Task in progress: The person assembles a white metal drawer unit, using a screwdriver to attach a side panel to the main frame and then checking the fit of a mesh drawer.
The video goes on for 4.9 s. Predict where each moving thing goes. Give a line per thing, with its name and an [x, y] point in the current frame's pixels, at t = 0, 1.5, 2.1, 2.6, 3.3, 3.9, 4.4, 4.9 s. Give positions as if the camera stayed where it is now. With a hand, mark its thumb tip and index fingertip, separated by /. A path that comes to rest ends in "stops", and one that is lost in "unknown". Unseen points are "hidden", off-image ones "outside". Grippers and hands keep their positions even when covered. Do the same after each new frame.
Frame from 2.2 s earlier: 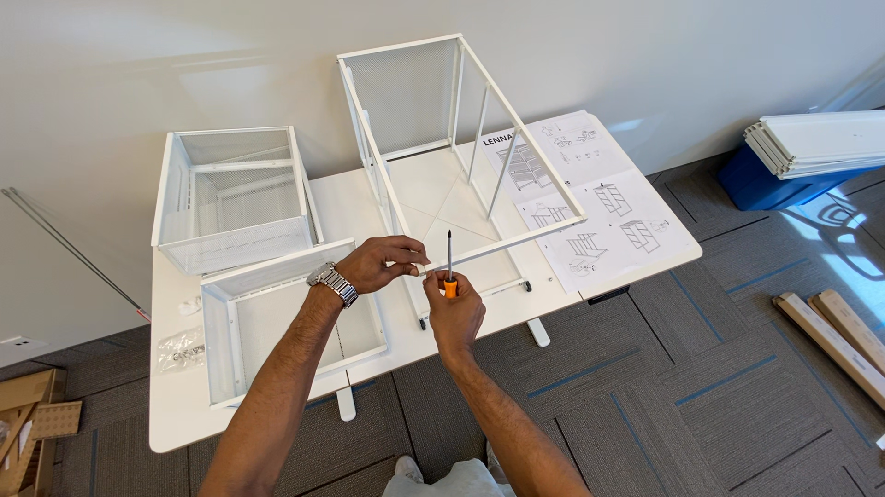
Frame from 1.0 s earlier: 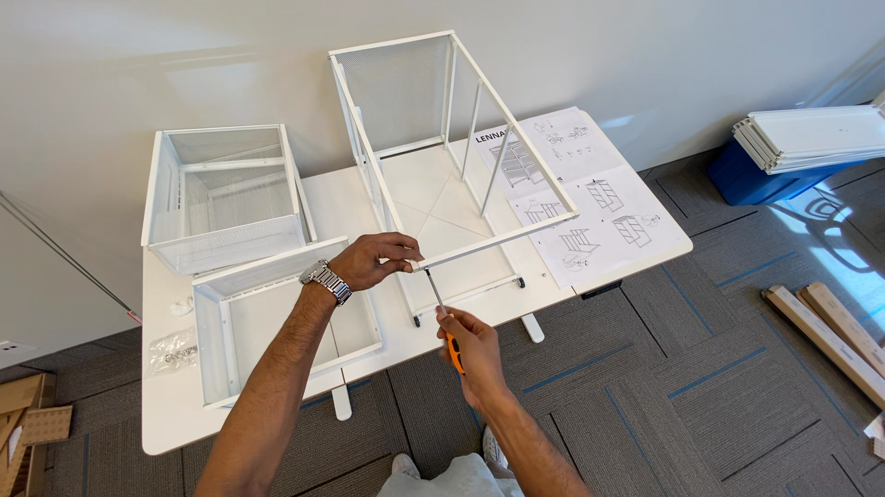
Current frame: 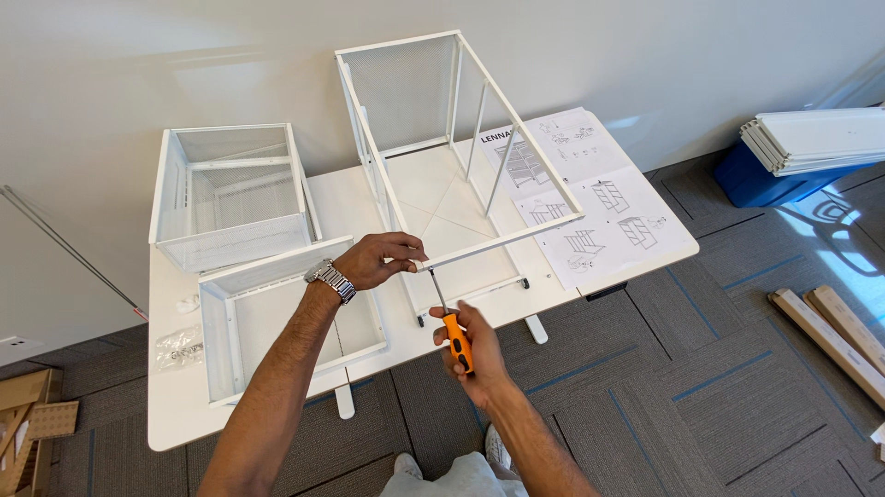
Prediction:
orange-handled screwdriver: [451, 322] [457, 276] [448, 279] [449, 276] [452, 276] [488, 332] [473, 262] [460, 261]
right hand: [451, 308]/[435, 315] [428, 272]/[432, 278] [427, 273]/[437, 274] [427, 273]/[437, 270] [426, 273]/[437, 268] [481, 323]/[474, 333] [461, 260]/[461, 245] [449, 262]/[443, 253]

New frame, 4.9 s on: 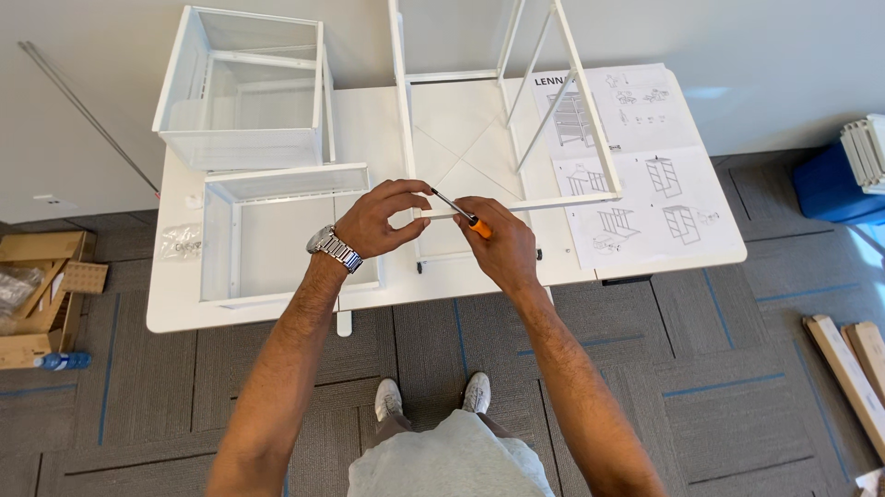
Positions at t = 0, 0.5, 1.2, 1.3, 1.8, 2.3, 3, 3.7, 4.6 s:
orange-handled screwdriver: [470, 218] [475, 223] [492, 358] [494, 377] [504, 452] outside [484, 493] [457, 466] [424, 449]
left hand: [429, 218]/[431, 209] [424, 219]/[429, 198] [404, 320]/[389, 281] [407, 340]/[396, 303] [454, 423]/[453, 400] [494, 495]/[501, 476] outside/[486, 476] [466, 475]/[459, 459] [425, 452]/[426, 448]
right hand: [458, 217]/[454, 205] [463, 226]/[463, 210] [472, 359]/[469, 348] [473, 378]/[470, 367] [504, 457]/[490, 441] outside/[499, 496] outside/[484, 491] [467, 472]/[464, 457] [465, 393]/[464, 390]

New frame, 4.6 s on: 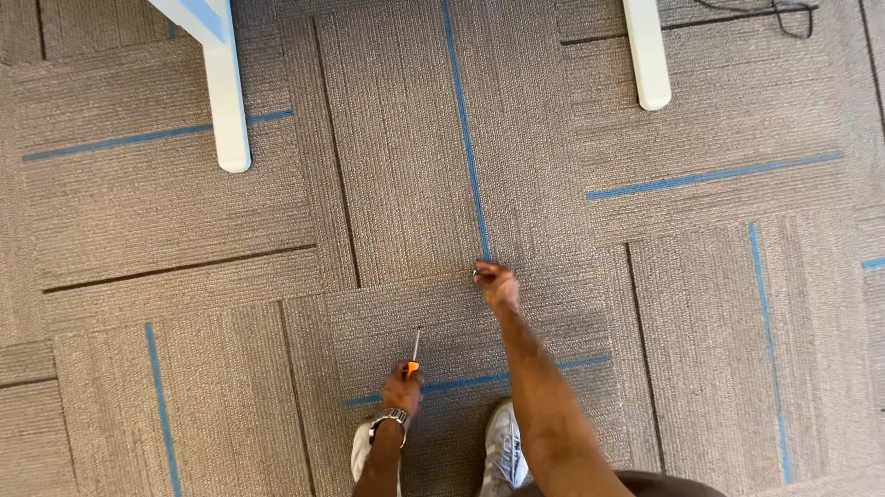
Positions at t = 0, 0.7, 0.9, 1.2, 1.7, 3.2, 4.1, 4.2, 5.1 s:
orange-handled screwdriver: [413, 364] [394, 341] [381, 315] [406, 246] [447, 102] [504, 11] outside outside [704, 11]
small metal screw: [477, 273] [435, 282] [426, 263] [547, 154] outside hidden hidden hidden hidden
left hand: [415, 370]/[418, 362] [402, 350]/[398, 339] [394, 325]/[390, 313] [413, 263]/[414, 239] [448, 127]/[459, 104] [511, 2]/[517, 15] outside outside outside
right hand: [483, 269]/[481, 266] [436, 281]/[439, 268] [428, 268]/[431, 249] [548, 150]/[549, 134] outside outside outside outside [727, 6]/[664, 36]

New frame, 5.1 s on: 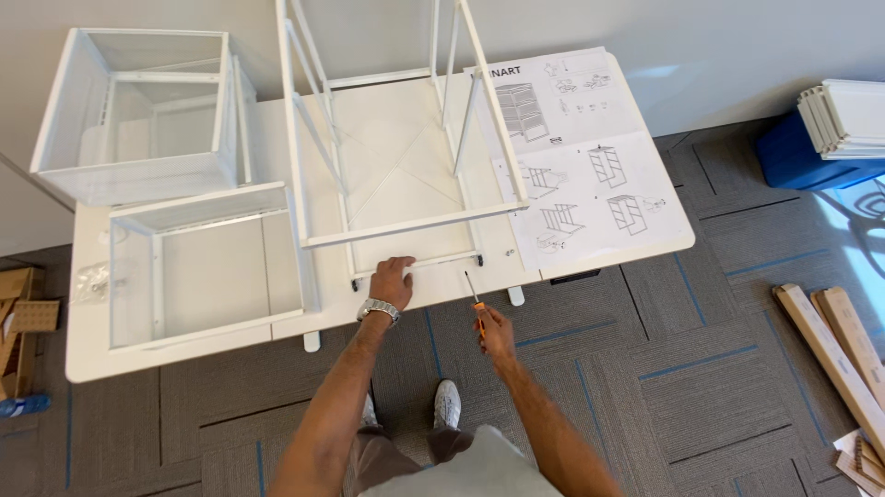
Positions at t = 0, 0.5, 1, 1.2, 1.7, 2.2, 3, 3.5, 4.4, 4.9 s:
left hand: [408, 275]/[413, 259] [442, 274]/[446, 250] [443, 265]/[450, 253] [444, 263]/[452, 254] [443, 262]/[452, 255] [447, 271]/[456, 266] [453, 273]/[463, 266] stops
right hand: [480, 308]/[473, 308] [489, 301]/[483, 301] [489, 295]/[482, 294] [487, 292]/[480, 291] [483, 292]/[483, 287] [485, 305]/[488, 306] [481, 310]/[486, 312] [485, 311]/[481, 313] [493, 308]/[480, 318] [482, 314]/[495, 313]

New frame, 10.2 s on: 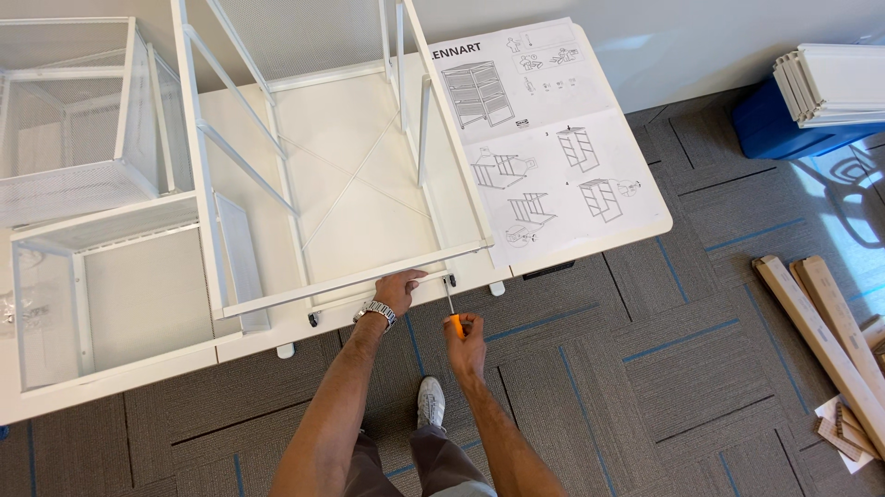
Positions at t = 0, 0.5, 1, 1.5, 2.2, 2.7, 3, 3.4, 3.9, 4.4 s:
orange-handled screwdriver: [454, 316] [454, 317] [455, 316] [454, 317] [457, 315] [459, 317] [457, 317] [459, 319] [480, 334] [488, 405]
left hand: [419, 280]/[429, 272] [419, 280]/[429, 272] [419, 280]/[429, 272] [418, 281]/[428, 273] [419, 280]/[429, 271] [418, 280]/[427, 272] [416, 280]/[426, 272] [414, 280]/[424, 272] [398, 302]/[384, 273] [316, 388]/[340, 381]
right hand: [445, 319]/[457, 319] [452, 317]/[454, 322] [454, 313]/[450, 318] [442, 319]/[457, 314] [446, 316]/[461, 310] [459, 314]/[458, 314] [458, 314]/[457, 313] [459, 315]/[457, 315] [483, 333]/[469, 332] [493, 400]/[477, 395]

